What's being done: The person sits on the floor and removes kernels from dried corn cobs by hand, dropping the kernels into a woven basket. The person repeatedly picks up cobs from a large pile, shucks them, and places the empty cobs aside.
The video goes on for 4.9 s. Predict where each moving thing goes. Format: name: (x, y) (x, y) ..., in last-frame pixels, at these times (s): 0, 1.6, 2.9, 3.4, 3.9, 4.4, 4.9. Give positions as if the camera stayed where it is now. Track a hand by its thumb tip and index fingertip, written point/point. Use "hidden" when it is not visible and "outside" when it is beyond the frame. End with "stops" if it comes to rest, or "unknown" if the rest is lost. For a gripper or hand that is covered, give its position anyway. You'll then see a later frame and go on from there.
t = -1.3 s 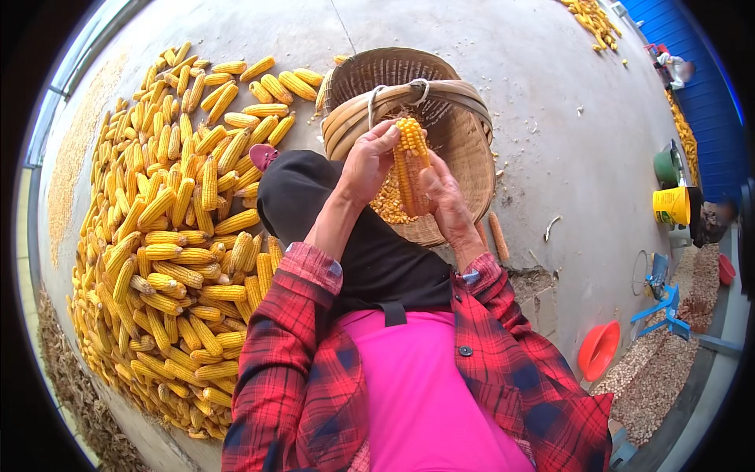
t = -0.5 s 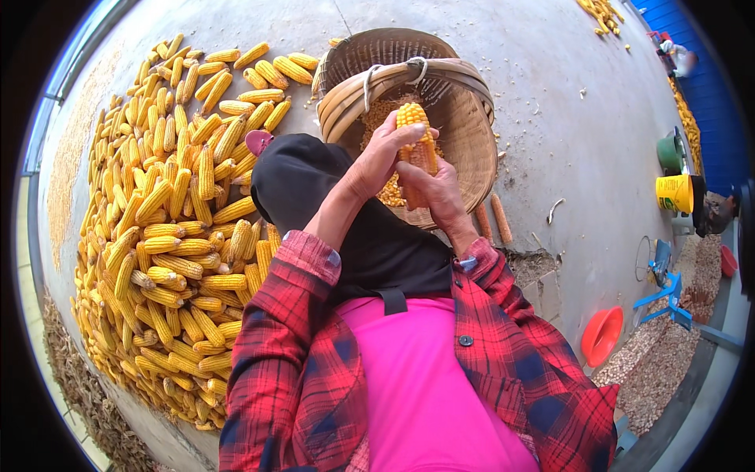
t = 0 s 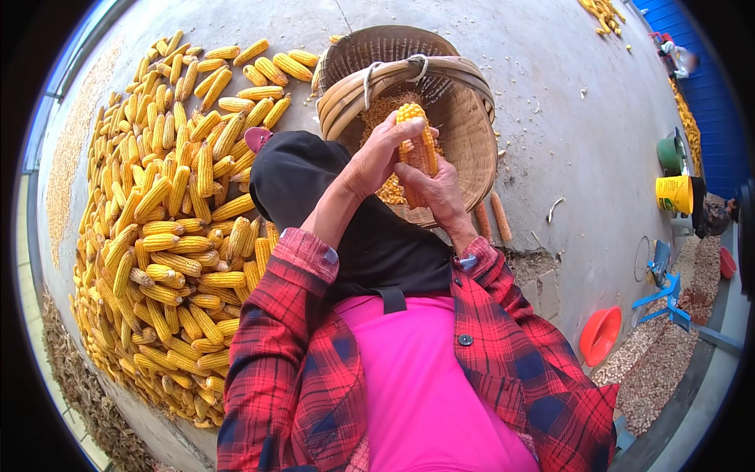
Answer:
partly shelled corn cob: (416, 153) (417, 158) (437, 158) stops
left hand: (420, 123)/(424, 117) (423, 134)/(419, 128) (454, 182)/(448, 158) (447, 187)/(443, 167) (447, 191)/(444, 166) (448, 189)/(442, 161) (446, 189)/(441, 168)
right hand: (403, 164)/(403, 158) (402, 169)/(404, 161) (458, 117)/(452, 117) (446, 125)/(454, 112) (445, 126)/(455, 114) (440, 127)/(449, 117) (445, 121)/(449, 116)

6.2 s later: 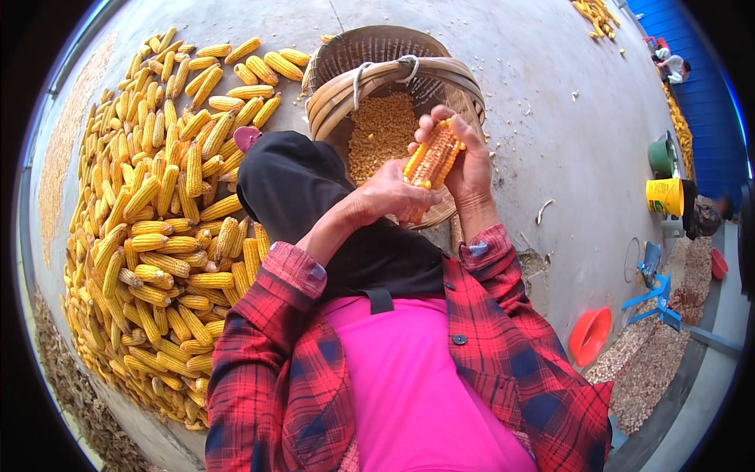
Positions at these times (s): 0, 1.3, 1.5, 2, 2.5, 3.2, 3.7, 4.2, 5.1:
left hand: (439, 197)/(432, 186) (440, 194)/(434, 175) (437, 185)/(432, 158) (443, 195)/(441, 180) (435, 190)/(425, 161) (429, 188)/(420, 165) (439, 190)/(434, 189) (426, 183)/(410, 162) (439, 197)/(427, 184)
right hand: (457, 116)/(440, 115) (445, 111)/(434, 118) (460, 105)/(436, 114) (470, 111)/(440, 106) (479, 104)/(437, 105) (436, 119)/(438, 107) (477, 105)/(441, 96) (448, 113)/(437, 108) (450, 104)/(430, 102)

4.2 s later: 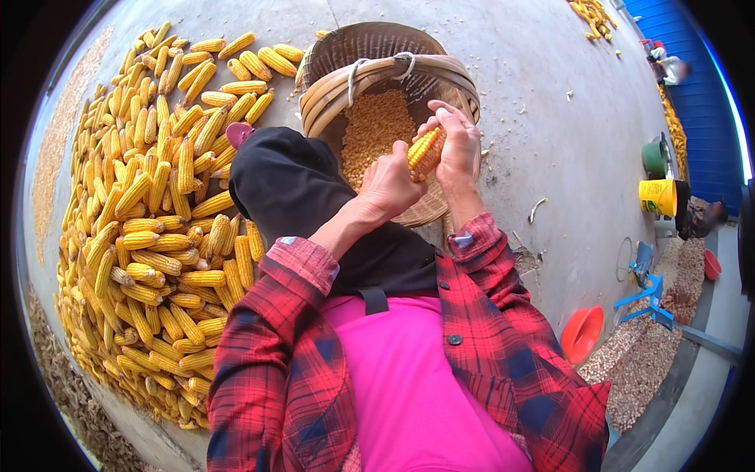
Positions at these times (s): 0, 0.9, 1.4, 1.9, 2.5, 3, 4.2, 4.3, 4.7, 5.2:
partly shelled corn cob: (422, 158) (422, 166) (423, 148) (419, 145) (421, 149) (404, 146) (401, 172) (400, 173) (386, 193) (444, 161)
left hand: (419, 181)/(403, 159) (433, 195)/(421, 181) (408, 166)/(398, 149) (418, 172)/(399, 148) (429, 181)/(411, 161) (421, 174)/(409, 159) (400, 133)/(419, 139) (393, 136)/(412, 141) (390, 138)/(409, 145) (426, 137)/(438, 161)
right hand: (443, 111)/(432, 105) (446, 102)/(425, 99) (461, 112)/(442, 110) (488, 112)/(437, 106) (443, 114)/(432, 108) (445, 116)/(435, 114) (410, 119)/(413, 130) (402, 121)/(407, 132) (382, 146)/(391, 152) (482, 116)/(477, 123)

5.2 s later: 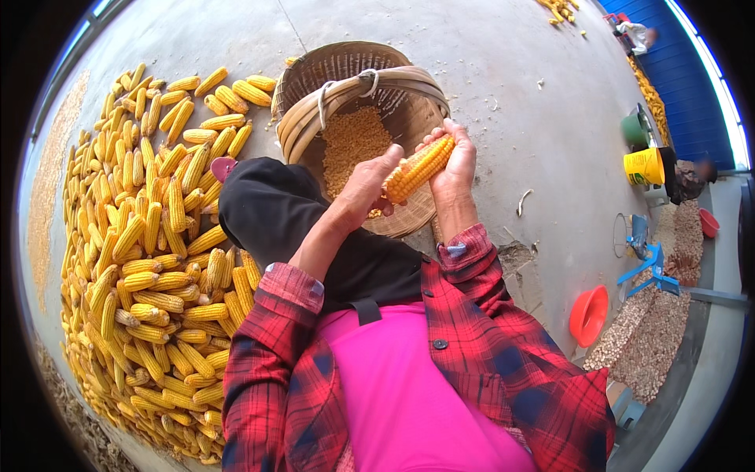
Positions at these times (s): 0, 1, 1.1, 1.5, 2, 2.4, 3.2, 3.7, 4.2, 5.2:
partly shelled corn cob: (419, 169) (414, 165) (411, 167) (412, 167) (409, 161) (377, 194) (385, 191) (403, 170) (391, 182) (418, 163)
left hand: (397, 149)/(413, 170) (404, 159)/(401, 173) (388, 153)/(394, 170) (377, 139)/(391, 163) (404, 144)/(411, 162) (374, 143)/(396, 155) (376, 148)/(391, 169) (398, 153)/(398, 172) (375, 148)/(388, 166) (388, 142)/(394, 157)
right hand: (448, 119)/(445, 127) (445, 119)/(440, 126) (442, 119)/(440, 126) (440, 115)/(440, 125) (421, 119)/(412, 132) (378, 138)/(381, 157) (402, 128)/(396, 148) (423, 118)/(412, 143) (410, 123)/(404, 138) (453, 114)/(447, 123)

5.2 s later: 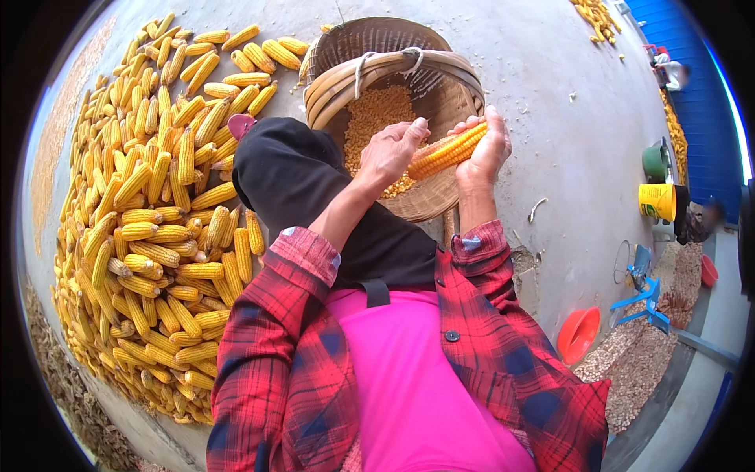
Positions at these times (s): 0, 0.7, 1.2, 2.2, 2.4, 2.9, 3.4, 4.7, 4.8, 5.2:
partly shelled corn cob: (448, 151) (435, 160) (446, 144) (471, 148) (467, 152) (397, 120) (283, 220) (261, 225) (260, 224) (294, 222)
left hand: (422, 124)/(424, 140) (439, 199)/(431, 186) (431, 174)/(423, 150) (460, 169)/(447, 135) (358, 114)/(291, 54) (400, 170)/(380, 114) (306, 247)/(295, 218) (284, 245)/(285, 232) (284, 241)/(283, 229) (322, 248)/(315, 230)
right hand: (493, 109)/(485, 117) (467, 97)/(457, 116) (480, 98)/(456, 115) (512, 105)/(492, 119) (512, 106)/(492, 119) (458, 29)/(406, 58) unknown

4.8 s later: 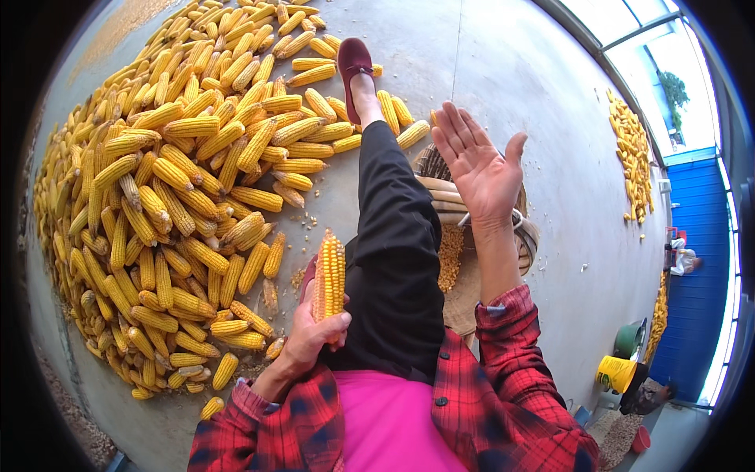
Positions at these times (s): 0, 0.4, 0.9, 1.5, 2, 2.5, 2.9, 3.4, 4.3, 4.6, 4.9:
partly shelled corn cob: (329, 284) (364, 305) (407, 301) (457, 283) (479, 299) (472, 291) (464, 279) (472, 285) (470, 295) (474, 285) (473, 283)
left hand: (349, 316)/(344, 299) (381, 340)/(376, 319) (410, 324)/(409, 308) (456, 294)/(459, 279) (465, 315)/(467, 289) (456, 320)/(454, 312) (467, 311)/(464, 304) (462, 304)/(462, 281) (454, 317)/(454, 295) (462, 312)/(459, 292) (458, 301)/(453, 284)
right hand: (529, 135)/(462, 110) (554, 192)/(497, 158) (568, 265)/(524, 217) (568, 301)/(536, 255) (524, 268)/(515, 270) (522, 256)/(496, 272) (527, 252)/(493, 247) (525, 254)/(496, 261) (528, 256)/(496, 270) (543, 254)/(502, 256) (529, 264)/(494, 258)

